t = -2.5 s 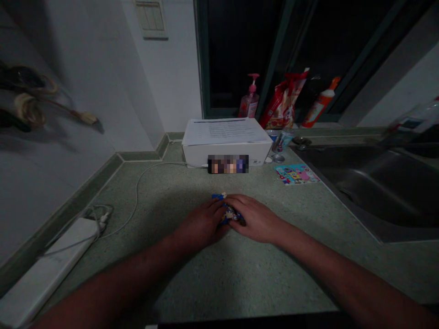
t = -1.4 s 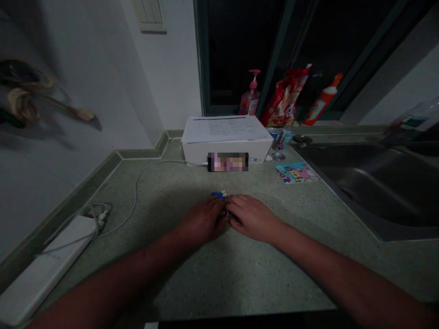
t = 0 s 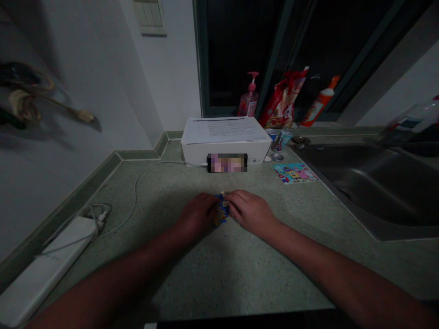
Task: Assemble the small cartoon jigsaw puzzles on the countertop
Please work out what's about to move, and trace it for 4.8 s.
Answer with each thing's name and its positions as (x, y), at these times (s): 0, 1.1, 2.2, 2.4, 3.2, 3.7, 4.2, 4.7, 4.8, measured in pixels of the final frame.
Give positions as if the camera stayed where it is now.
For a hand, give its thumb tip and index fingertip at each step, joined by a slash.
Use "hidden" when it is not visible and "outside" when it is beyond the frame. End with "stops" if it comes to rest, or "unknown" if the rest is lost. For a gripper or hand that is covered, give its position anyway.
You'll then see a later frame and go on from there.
left hand: (214, 205)/(223, 205) (216, 218)/(226, 199) (216, 213)/(228, 200) (218, 215)/(228, 201) (224, 226)/(232, 210) unknown
right hand: (230, 203)/(224, 203) (225, 214)/(217, 206) (230, 211)/(223, 204) (231, 207)/(224, 206) (239, 211)/(234, 204) (235, 209)/(227, 203) (230, 214)/(223, 207) (224, 219)/(220, 218) (225, 216)/(221, 217)

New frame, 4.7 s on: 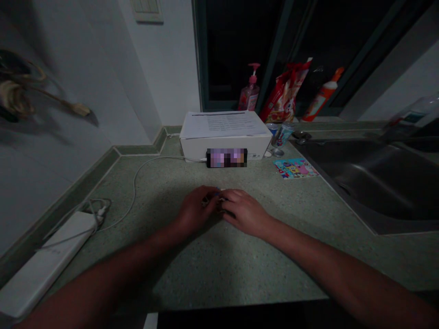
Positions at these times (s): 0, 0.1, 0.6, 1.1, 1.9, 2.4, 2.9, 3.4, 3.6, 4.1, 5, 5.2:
left hand: (216, 198)/(221, 196) (218, 201)/(222, 197) (219, 208)/(225, 203) (219, 210)/(229, 209) (221, 209)/(225, 209) (218, 204)/(221, 204) (216, 206)/(221, 199) (215, 200)/(222, 200) (215, 198)/(221, 198) (214, 197)/(223, 196) (218, 202)/(225, 197) (217, 201)/(225, 198)
right hand: (223, 214)/(219, 213) (224, 211)/(220, 212) (227, 200)/(224, 202) (228, 200)/(223, 198) (226, 211)/(220, 206) (227, 200)/(224, 201) (228, 205)/(223, 197) (229, 202)/(219, 199) stops

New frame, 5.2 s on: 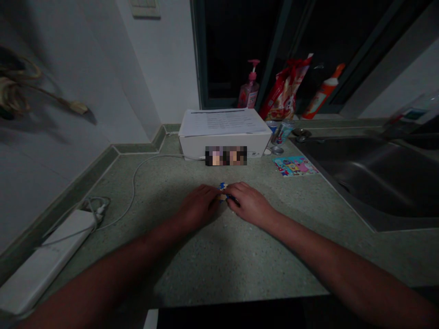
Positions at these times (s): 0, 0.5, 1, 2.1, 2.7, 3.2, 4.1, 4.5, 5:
pile of small jigsaw pieces: (224, 194) (227, 195) (228, 196) (227, 198) (228, 199) (227, 199) (229, 201) stops
left hand: (217, 199)/(224, 196) (218, 198)/(225, 198) (217, 199)/(225, 197) (218, 195)/(221, 195) (218, 196)/(221, 199) (218, 194)/(221, 199) (218, 196)/(221, 198) (218, 196)/(222, 196) (221, 214)/(227, 198)
right hand: (230, 199)/(221, 196) (229, 201)/(222, 194) (230, 199)/(221, 193) (227, 191)/(219, 189) (230, 190)/(224, 188) (227, 195)/(221, 192) (232, 199)/(226, 192) (249, 214)/(237, 197) (246, 205)/(234, 198)

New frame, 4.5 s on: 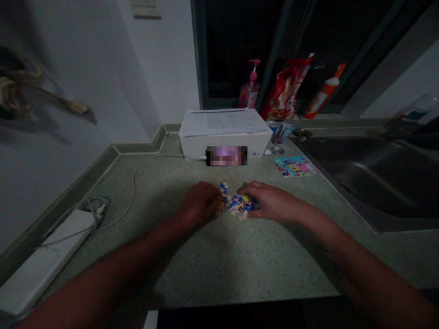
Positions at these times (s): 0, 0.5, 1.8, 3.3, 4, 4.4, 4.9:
left hand: (218, 197)/(222, 197) (221, 214)/(227, 199) (220, 201)/(226, 200) (220, 198)/(223, 198) stops
right hand: (249, 215)/(237, 197) (246, 206)/(234, 198) (237, 197)/(232, 196) (227, 197)/(221, 194) (229, 194)/(222, 190) (230, 193)/(221, 190) (227, 197)/(222, 196)

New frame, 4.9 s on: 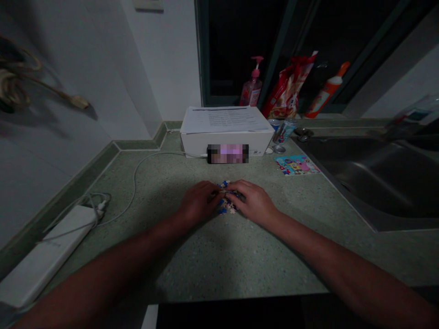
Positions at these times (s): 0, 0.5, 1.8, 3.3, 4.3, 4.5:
left hand: (220, 194)/(221, 196) (221, 200)/(225, 189) (213, 195)/(223, 189) (220, 207)/(228, 199) (223, 204)/(229, 202) (222, 203)/(229, 200)
right hand: (228, 195)/(223, 193) (229, 202)/(225, 184) (223, 202)/(211, 189) (227, 195)/(216, 191) (230, 190)/(221, 190) (230, 190)/(221, 189)

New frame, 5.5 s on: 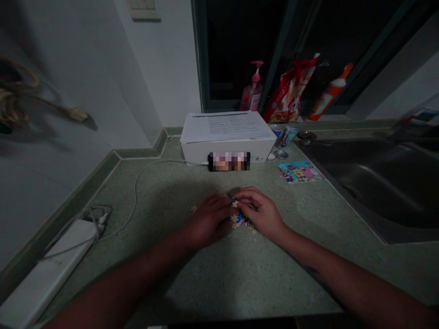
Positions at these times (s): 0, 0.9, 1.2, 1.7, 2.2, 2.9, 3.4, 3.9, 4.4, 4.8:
pile of small jigsaw pieces: (237, 215) (232, 212) (232, 210) (231, 210) (229, 210) (231, 205) (233, 207) (230, 210) (226, 207) (227, 205)
left hand: (230, 221)/(240, 214) (221, 215)/(227, 218) (218, 217)/(225, 220) (219, 213)/(222, 214) (219, 215)/(223, 209) (220, 212)/(229, 209) (219, 206)/(228, 198) (203, 219)/(212, 214) (217, 208)/(228, 209) (219, 230)/(227, 213)
right hand: (238, 202)/(234, 198) (232, 212)/(227, 214) (231, 213)/(227, 214) (228, 213)/(225, 213) (234, 209)/(228, 204) (236, 211)/(227, 206) (237, 210)/(228, 196) (254, 224)/(241, 211) (238, 210)/(228, 208) (244, 200)/(236, 195)

